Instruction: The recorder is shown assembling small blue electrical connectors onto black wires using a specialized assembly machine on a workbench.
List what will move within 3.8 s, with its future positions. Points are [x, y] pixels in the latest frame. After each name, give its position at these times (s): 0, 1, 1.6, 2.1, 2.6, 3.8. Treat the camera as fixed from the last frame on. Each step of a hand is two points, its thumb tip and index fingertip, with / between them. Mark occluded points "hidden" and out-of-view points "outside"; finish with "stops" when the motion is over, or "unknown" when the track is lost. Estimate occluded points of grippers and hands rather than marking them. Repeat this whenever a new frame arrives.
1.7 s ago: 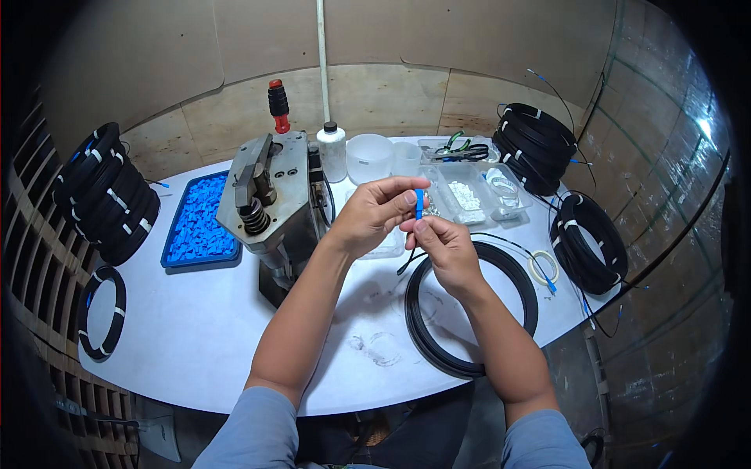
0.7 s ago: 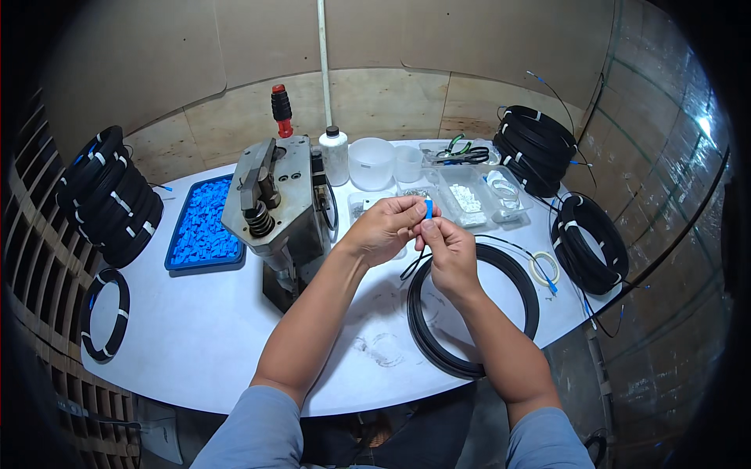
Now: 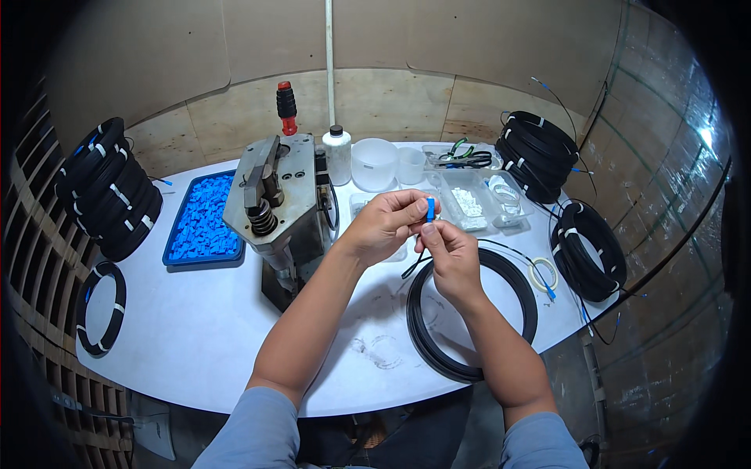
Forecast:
small blue connector: [431, 209] [415, 198] [414, 196] [416, 196] [416, 196] [422, 203]
left hand: [422, 201]/[436, 208] [407, 189]/[419, 195] [406, 191]/[417, 196] [407, 191]/[420, 194] [406, 193]/[420, 196] [412, 198]/[428, 203]
right hand: [425, 227]/[412, 233] [412, 235]/[404, 236] [413, 233]/[404, 235] [414, 233]/[403, 233] [414, 233]/[404, 233] [406, 242]/[407, 244]

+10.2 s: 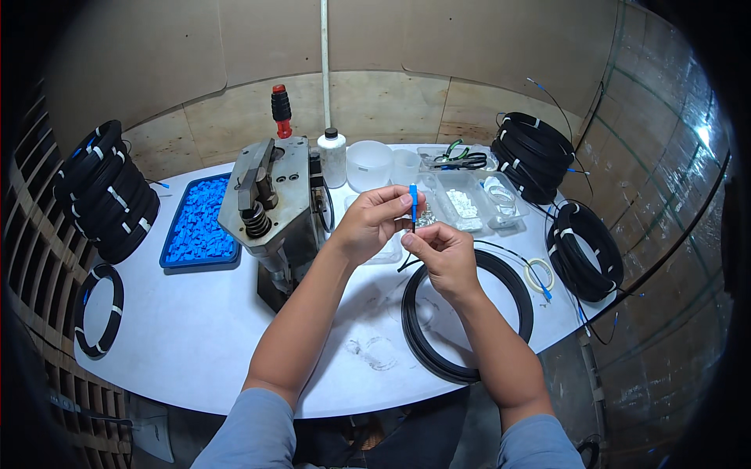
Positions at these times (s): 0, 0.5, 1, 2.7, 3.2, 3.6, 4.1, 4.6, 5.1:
left hand: [406, 197]/[419, 196] [406, 200]/[419, 201] [406, 202]/[418, 199] [408, 205]/[416, 202] [408, 206]/[416, 203] [407, 202]/[418, 200] [410, 205]/[418, 202] [413, 212]/[417, 206] [415, 212]/[417, 206]

